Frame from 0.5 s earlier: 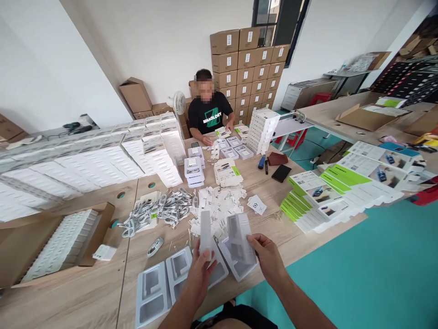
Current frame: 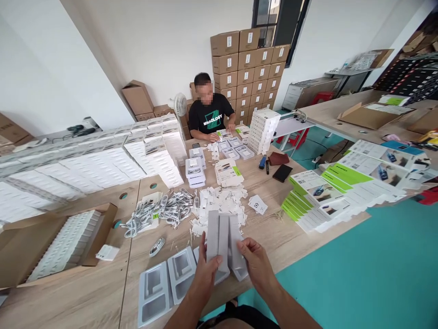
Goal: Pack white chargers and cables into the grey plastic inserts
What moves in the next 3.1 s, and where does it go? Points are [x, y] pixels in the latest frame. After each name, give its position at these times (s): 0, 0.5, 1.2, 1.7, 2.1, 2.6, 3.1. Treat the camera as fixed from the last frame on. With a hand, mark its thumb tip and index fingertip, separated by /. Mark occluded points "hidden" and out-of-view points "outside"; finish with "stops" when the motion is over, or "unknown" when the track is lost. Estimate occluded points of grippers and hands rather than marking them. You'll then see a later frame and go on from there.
grey plastic insert: [235, 242] [260, 242] stops
grey plastic insert: hidden hidden hidden hidden [105, 297] [111, 319] [111, 319]
stack of grey plastic inserts: [217, 239] [215, 239] [204, 239] [207, 246] [206, 247] [175, 286] [121, 328]
left hand: [218, 254]/[203, 233] [219, 251]/[202, 237] [199, 249]/[205, 245] [202, 258]/[206, 245] [118, 302]/[101, 302] [171, 302]/[161, 270] outside
right hand: [243, 241]/[245, 248] [264, 231]/[265, 233] [302, 224]/[301, 226] [207, 247]/[205, 254] [212, 250]/[214, 256] [174, 285]/[181, 292] [129, 315]/[133, 313]

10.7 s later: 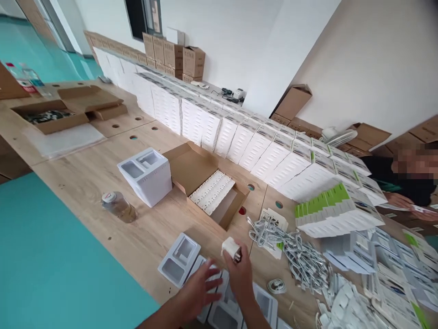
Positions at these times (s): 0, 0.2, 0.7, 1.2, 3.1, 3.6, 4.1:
white charger: [229, 246] [208, 261] [181, 262] [183, 250] [185, 245] stops
white charger: [235, 251] [212, 270] [163, 283] [161, 288] hidden hidden hidden
left hand: [209, 260]/[219, 263] [215, 253]/[220, 256] [173, 266]/[177, 272] [168, 280]/[174, 271] [169, 223]/[170, 214] stops
right hand: [228, 252]/[234, 241] [212, 280]/[215, 258] [183, 271]/[179, 258] [182, 265]/[180, 255] [218, 193]/[228, 184] [218, 195]/[230, 187] unknown

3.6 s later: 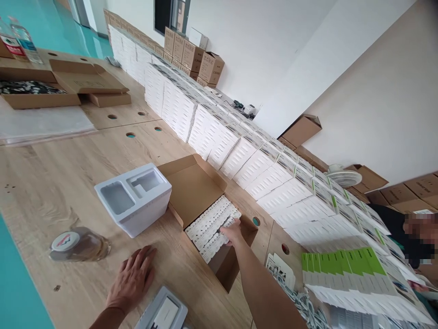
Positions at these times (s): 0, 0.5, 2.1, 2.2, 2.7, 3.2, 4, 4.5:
bunch of white chargers: [229, 227] hidden outside outside outside outside outside outside
left hand: [151, 268]/[155, 252] [150, 269]/[155, 253] outside outside outside outside outside outside

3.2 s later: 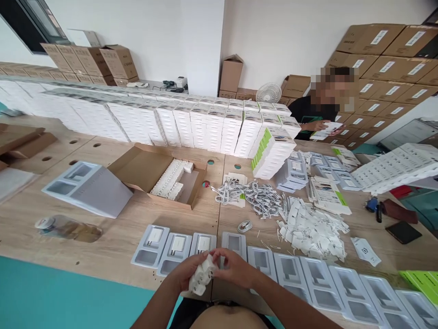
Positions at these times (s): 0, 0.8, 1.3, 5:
bunch of white chargers: [202, 275] [228, 278] [248, 290] hidden
left hand: [208, 251]/[212, 263] [237, 249]/[241, 266] [256, 254]/[260, 278] [175, 220]/[187, 224]
right hand: [217, 271]/[213, 263] [239, 278]/[238, 271] [269, 265]/[261, 252] [177, 247]/[184, 217]

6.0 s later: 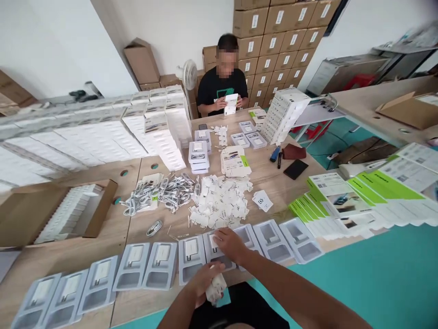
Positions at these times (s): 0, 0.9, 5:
bunch of white chargers: [216, 289] [239, 273] [183, 290]
white charger: hidden [244, 237] [232, 244]
left hand: [224, 263]/[224, 266] [237, 243]/[246, 256] [180, 297]/[188, 295]
right hand: [219, 246]/[213, 243] [248, 244]/[241, 240] [183, 291]/[191, 279]

